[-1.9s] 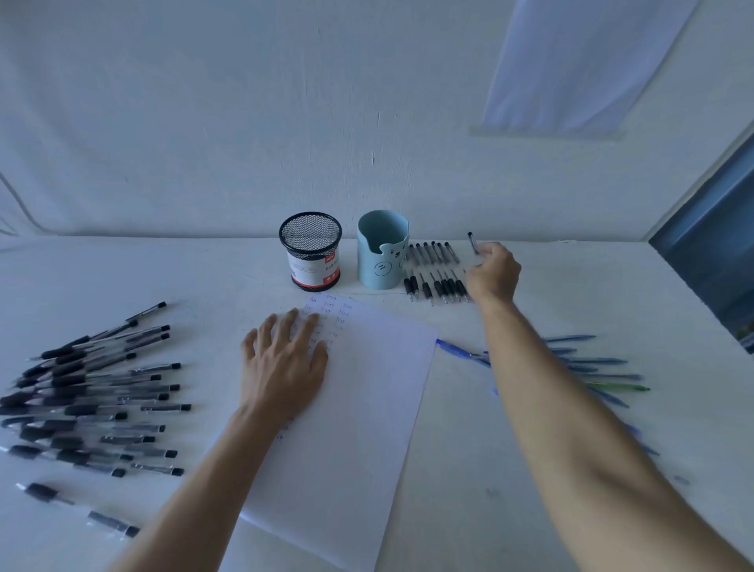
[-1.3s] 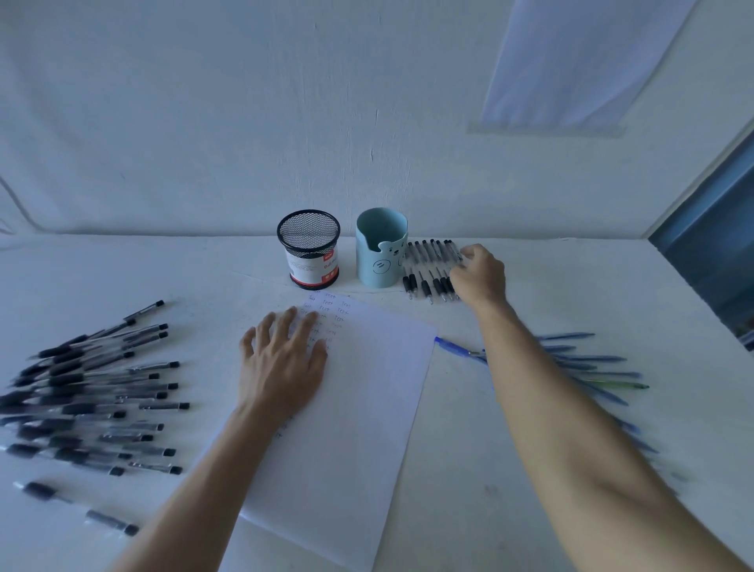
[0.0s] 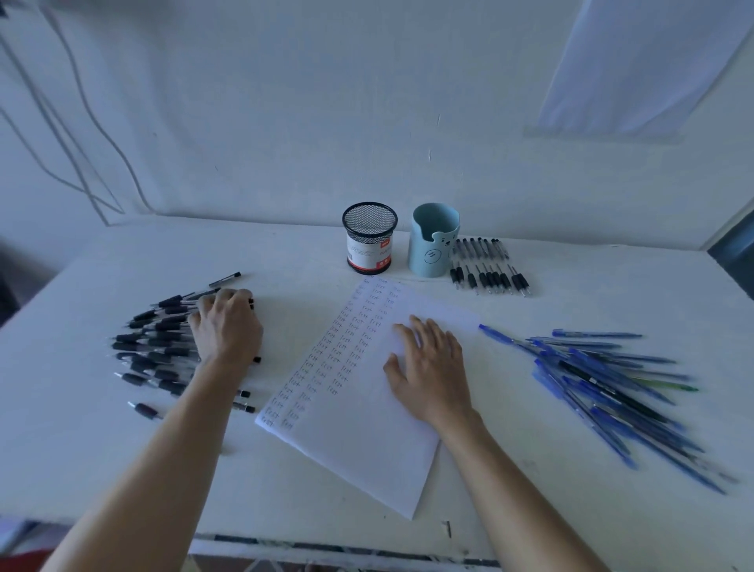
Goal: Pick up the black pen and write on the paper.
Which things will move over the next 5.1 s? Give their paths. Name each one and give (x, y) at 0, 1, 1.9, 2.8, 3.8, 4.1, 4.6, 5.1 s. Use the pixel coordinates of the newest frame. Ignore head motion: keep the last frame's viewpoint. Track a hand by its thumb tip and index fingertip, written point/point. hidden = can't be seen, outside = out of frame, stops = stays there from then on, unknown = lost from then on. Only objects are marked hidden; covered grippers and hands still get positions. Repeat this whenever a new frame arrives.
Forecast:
black pen with clear barrel: (212, 309) (311, 328) (287, 355) (299, 355) (302, 360) (299, 355) (316, 348) (397, 350)
left hand: (240, 315)/(244, 298) (297, 285)/(329, 297) (323, 372)/(301, 372) (316, 377)/(302, 371) (320, 379)/(306, 374) (321, 375)/(310, 372) (324, 321)/(334, 342) (412, 341)/(393, 326)
right hand: (395, 358)/(399, 331) (402, 356)/(399, 322) (399, 358)/(399, 324) (398, 357)/(399, 325) (397, 358)/(400, 326) (397, 358)/(399, 326) (397, 358)/(400, 325) (444, 345)/(435, 317)

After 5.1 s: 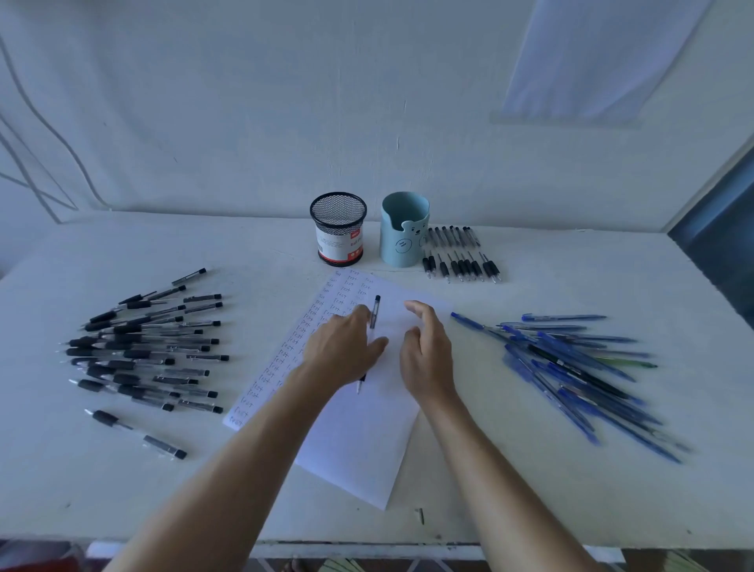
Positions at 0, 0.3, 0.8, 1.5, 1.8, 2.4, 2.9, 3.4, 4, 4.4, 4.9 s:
black pen with clear barrel: (369, 342) (391, 350) (396, 351) (470, 296) (504, 248) (484, 250) stops
black pen with clear barrel: hidden hidden hidden hidden hidden hidden hidden (164, 314) (163, 316) (202, 293) (269, 329)
left hand: (384, 332)/(365, 318) (377, 313)/(367, 307) (352, 312)/(345, 288) (352, 311)/(345, 292) (353, 311)/(345, 292) (353, 311)/(344, 294) (353, 311)/(345, 292) (314, 304)/(327, 289) (217, 322)/(206, 305) (242, 290)/(238, 282) (264, 273)/(285, 281)
right hand: (416, 335)/(406, 307) (414, 331)/(398, 304) (376, 344)/(411, 302) (463, 288)/(465, 277) (504, 251)/(504, 246) (491, 251)/(481, 247) (458, 267)/(460, 254) (358, 351)/(364, 319) stops

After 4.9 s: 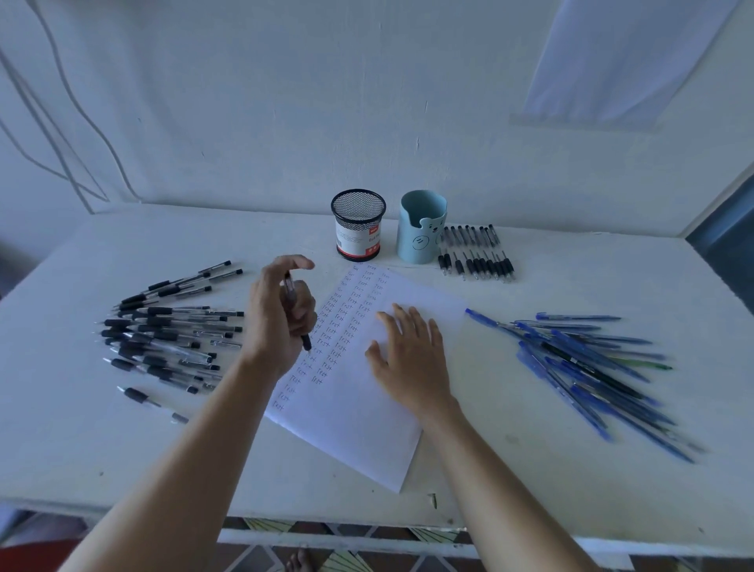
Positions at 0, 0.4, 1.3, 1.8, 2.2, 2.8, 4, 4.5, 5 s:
black pen with clear barrel: (297, 313) (292, 340) (272, 348) (284, 345) (283, 345) (285, 347) (300, 340) (343, 357) (393, 343)
left hand: (290, 261)/(310, 270) (296, 292)/(314, 287) (297, 362)/(277, 361) (298, 362)/(285, 359) (297, 364)/(283, 358) (298, 366)/(283, 360) (303, 306)/(322, 317) (357, 339)/(347, 332) (393, 313)/(381, 305)
right hand: (375, 344)/(381, 313) (376, 342)/(382, 310) (376, 344)/(381, 313) (375, 344)/(381, 313) (375, 344)/(381, 312) (377, 344)/(381, 312) (376, 342)/(381, 309) (411, 333)/(406, 319) (428, 327)/(418, 307)

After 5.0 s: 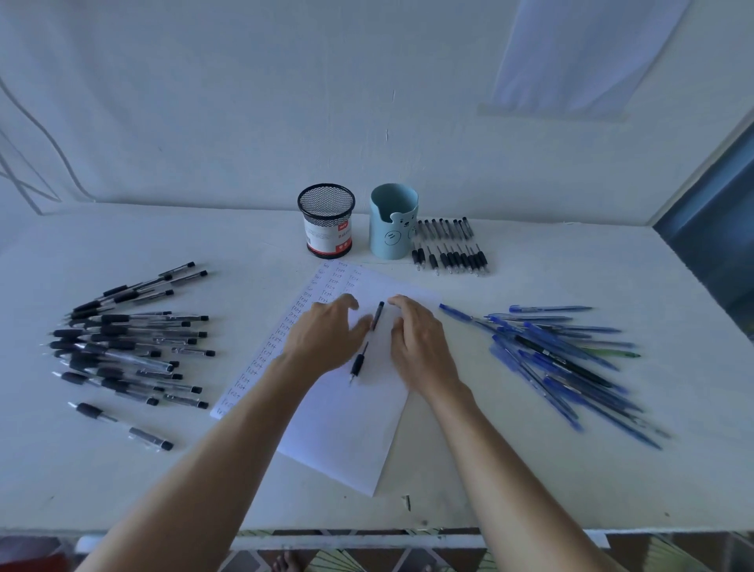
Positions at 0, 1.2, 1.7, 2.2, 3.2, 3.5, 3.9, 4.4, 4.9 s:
black pen with clear barrel: (366, 342) (481, 259) (490, 243) (480, 240) stops
black pen with clear barrel: hidden (147, 321) (147, 321) (147, 321) (147, 321) (154, 317) (225, 293) (255, 339) (246, 325)
left hand: (365, 311)/(354, 303) (340, 303)/(336, 286) (338, 303)/(335, 287) (339, 303)/(335, 287) (217, 318)/(220, 287) (202, 322)/(200, 316) (206, 269)/(216, 261) (236, 293)/(251, 286) (219, 302)/(273, 302)
right hand: (401, 324)/(391, 304) (467, 255)/(469, 251) (489, 236)/(488, 236) (476, 227)/(482, 228) (344, 347)/(353, 313) (343, 345)/(355, 317) (346, 347)/(355, 313) (345, 347)/(354, 314) (339, 354)/(355, 308)

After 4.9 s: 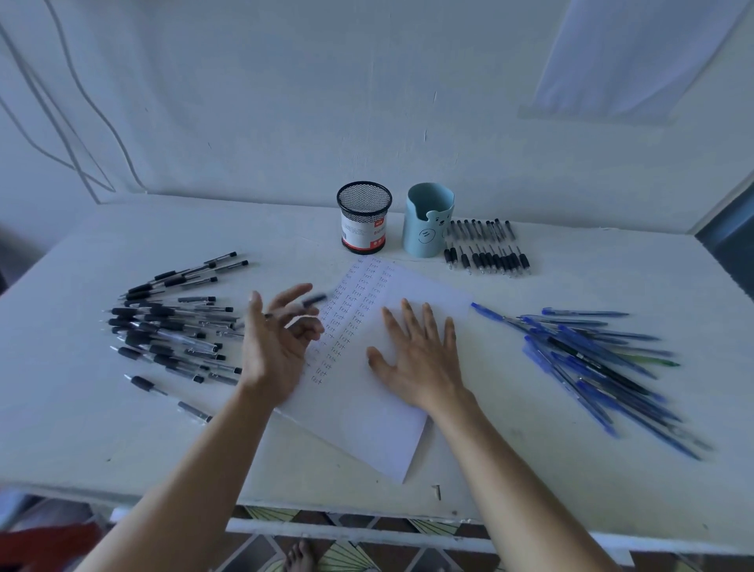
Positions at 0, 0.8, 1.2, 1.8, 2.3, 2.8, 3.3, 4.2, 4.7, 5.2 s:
black pen with clear barrel: (286, 313) (270, 340) (281, 326) (280, 332) (274, 342) (286, 344) (284, 345) (290, 347) (293, 332) (317, 332)
left hand: (264, 289)/(313, 292) (299, 353)/(285, 354) (285, 298)/(314, 332) (288, 294)/(329, 323) (309, 360)/(285, 360) (302, 365)/(286, 359) (300, 366)/(288, 359) (308, 368)/(292, 363) (305, 305)/(307, 313) (321, 309)/(326, 341)

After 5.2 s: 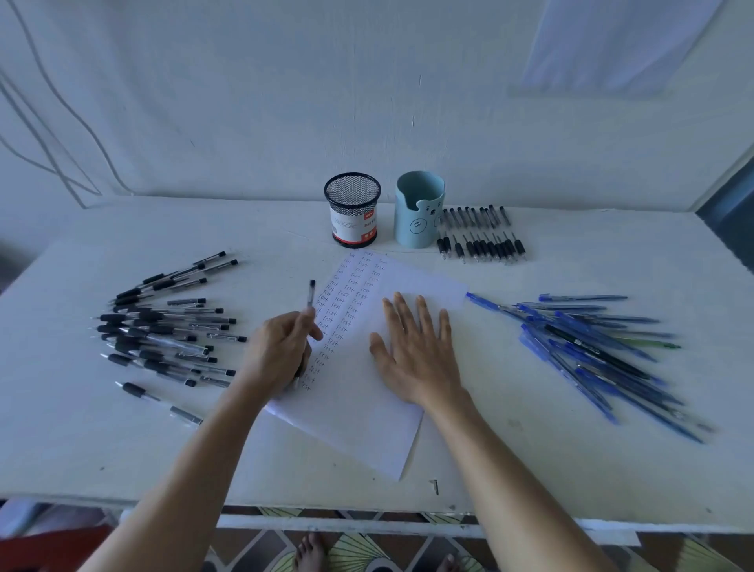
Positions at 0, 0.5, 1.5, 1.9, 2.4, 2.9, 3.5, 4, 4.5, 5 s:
black pen with clear barrel: (306, 330) (390, 312) (396, 310) (512, 253) (524, 231) (515, 229) stops
black pen with clear barrel: hidden hidden hidden hidden hidden hidden hidden hidden (203, 314) (276, 309)
left hand: (310, 306)/(318, 338) (397, 305)/(384, 292) (353, 289)/(346, 264) (354, 288)/(347, 266) (355, 290)/(344, 269) (355, 290)/(345, 270) (327, 278)/(327, 265) (249, 332)/(261, 313) (247, 317)/(244, 310) (264, 256)/(292, 291)
right hand: (377, 332)/(389, 295) (423, 327)/(413, 301) (399, 317)/(406, 322) (502, 246)/(499, 251) (529, 232)/(526, 240) (524, 229)/(528, 234) (372, 322)/(379, 300) (370, 334)/(381, 300) stops

